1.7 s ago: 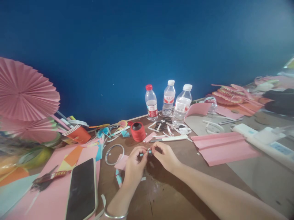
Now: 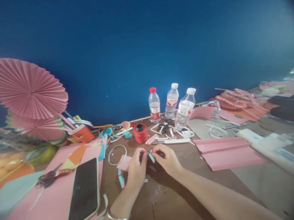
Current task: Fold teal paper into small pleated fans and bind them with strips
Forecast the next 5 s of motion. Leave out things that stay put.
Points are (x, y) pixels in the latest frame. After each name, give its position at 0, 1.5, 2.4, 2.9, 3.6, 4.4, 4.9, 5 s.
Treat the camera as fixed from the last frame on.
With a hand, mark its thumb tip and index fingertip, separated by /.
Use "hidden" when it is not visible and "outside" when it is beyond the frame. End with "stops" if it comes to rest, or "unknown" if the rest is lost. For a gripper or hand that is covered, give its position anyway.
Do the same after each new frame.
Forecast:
left hand: (147, 153)/(147, 155) (152, 156)/(151, 160) (148, 155)/(148, 154) (146, 156)/(146, 155) (148, 155)/(147, 154) (150, 156)/(147, 154) (149, 154)/(146, 153) (149, 153)/(145, 153)
right hand: (155, 153)/(153, 155) (153, 154)/(152, 156) (153, 154)/(151, 154) (155, 157)/(151, 152) (154, 157)/(151, 154) (155, 156)/(151, 154) (153, 159)/(152, 161) (151, 161)/(151, 164)

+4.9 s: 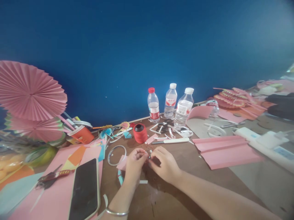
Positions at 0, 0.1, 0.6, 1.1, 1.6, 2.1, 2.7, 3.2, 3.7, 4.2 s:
right hand: (153, 159)/(152, 161) (151, 161)/(151, 163) (148, 164)/(148, 165) (154, 158)/(150, 157) (153, 157)/(151, 158) (154, 157)/(152, 158) (152, 153)/(151, 155) (151, 154)/(151, 159) (154, 156)/(154, 158) (152, 154)/(152, 157)

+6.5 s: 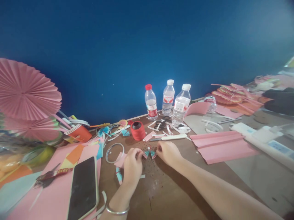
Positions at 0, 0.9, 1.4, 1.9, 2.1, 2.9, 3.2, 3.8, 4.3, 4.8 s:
small teal pleated paper fan: (150, 153) (149, 159) (148, 162) (147, 162) (147, 162) (144, 162) (144, 161) (146, 152) stops
left hand: (141, 153)/(144, 157) (146, 151)/(147, 152) (146, 151)/(147, 153) (144, 150)/(145, 151) (144, 150)/(145, 151) (141, 147)/(141, 149) (140, 147)/(141, 150) (148, 153)/(144, 146) (149, 154)/(147, 153) (145, 152)/(148, 150)
right hand: (160, 150)/(160, 151) (152, 151)/(150, 153) (148, 150)/(149, 153) (150, 149)/(151, 150) (150, 148)/(151, 150) (148, 160)/(142, 156) (148, 159)/(146, 159) (150, 151)/(150, 151) (153, 148)/(152, 151) (150, 150)/(151, 154)

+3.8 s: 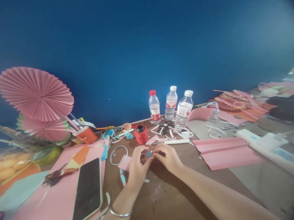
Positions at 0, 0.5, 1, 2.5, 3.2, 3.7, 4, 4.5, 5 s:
small teal pleated paper fan: (149, 155) (150, 155) (148, 154) (139, 158) (145, 159) (146, 160) (147, 161) (148, 163) (146, 162)
white utility knife: (175, 142) (175, 142) (175, 142) (175, 142) (175, 142) (175, 142) (175, 142) (171, 143) (169, 146)
left hand: (152, 155)/(148, 149) (152, 157)/(150, 155) (148, 155)/(151, 153) (144, 156)/(146, 156) (150, 156)/(152, 156) (154, 161)/(154, 160) (153, 160)/(154, 157) (150, 156)/(152, 154) (148, 155)/(148, 151)
right hand: (154, 154)/(153, 154) (156, 151)/(156, 154) (154, 153)/(155, 156) (164, 141)/(163, 144) (154, 153)/(152, 154) (156, 151)/(154, 154) (161, 146)/(158, 144) (176, 144)/(172, 144) (174, 146)/(168, 143)

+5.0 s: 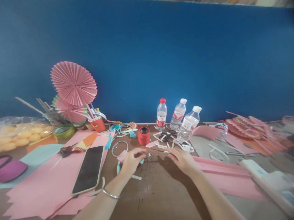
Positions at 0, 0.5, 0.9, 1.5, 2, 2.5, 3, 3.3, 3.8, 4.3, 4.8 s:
small teal pleated paper fan: (142, 161) (144, 161) (144, 162) (145, 162) (145, 163) (145, 163) (145, 163) (145, 162) (144, 160) (139, 156) (120, 171)
white utility knife: (167, 153) (165, 156) (162, 155) (158, 155) (156, 157) (156, 158) hidden hidden hidden (156, 155) hidden
left hand: (145, 155)/(146, 151) (146, 156)/(146, 151) (146, 156)/(147, 151) (147, 157)/(148, 151) (148, 158)/(148, 152) (148, 158)/(149, 152) (147, 158)/(150, 155) (146, 157)/(148, 157) (144, 156)/(146, 155) (139, 151)/(139, 145) (116, 176)/(115, 166)
right hand: (172, 154)/(166, 150) (166, 159)/(162, 154) (170, 159)/(159, 153) (166, 159)/(157, 152) (166, 161)/(154, 155) (166, 161)/(154, 155) (166, 163)/(154, 155) (164, 164)/(153, 156) (167, 162)/(156, 153) (165, 160)/(157, 152) (171, 156)/(164, 145)

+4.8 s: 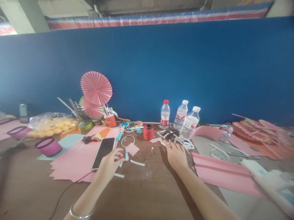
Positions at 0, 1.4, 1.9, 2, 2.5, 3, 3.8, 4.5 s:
small teal pleated paper fan: (127, 156) (149, 144) (151, 145) (151, 145) (149, 147) (149, 147) (150, 146) (151, 145)
left hand: (124, 159)/(123, 152) (147, 144)/(145, 141) (149, 145)/(147, 141) (149, 146)/(147, 142) (148, 145)/(146, 142) (148, 144)/(147, 144) (148, 144)/(148, 143) (149, 145)/(147, 141)
right hand: (171, 150)/(165, 140) (153, 144)/(152, 142) (152, 147)/(152, 144) (151, 147)/(152, 144) (150, 148)/(151, 146) (149, 151)/(149, 145) (152, 145)/(153, 142) (155, 143)/(154, 144)

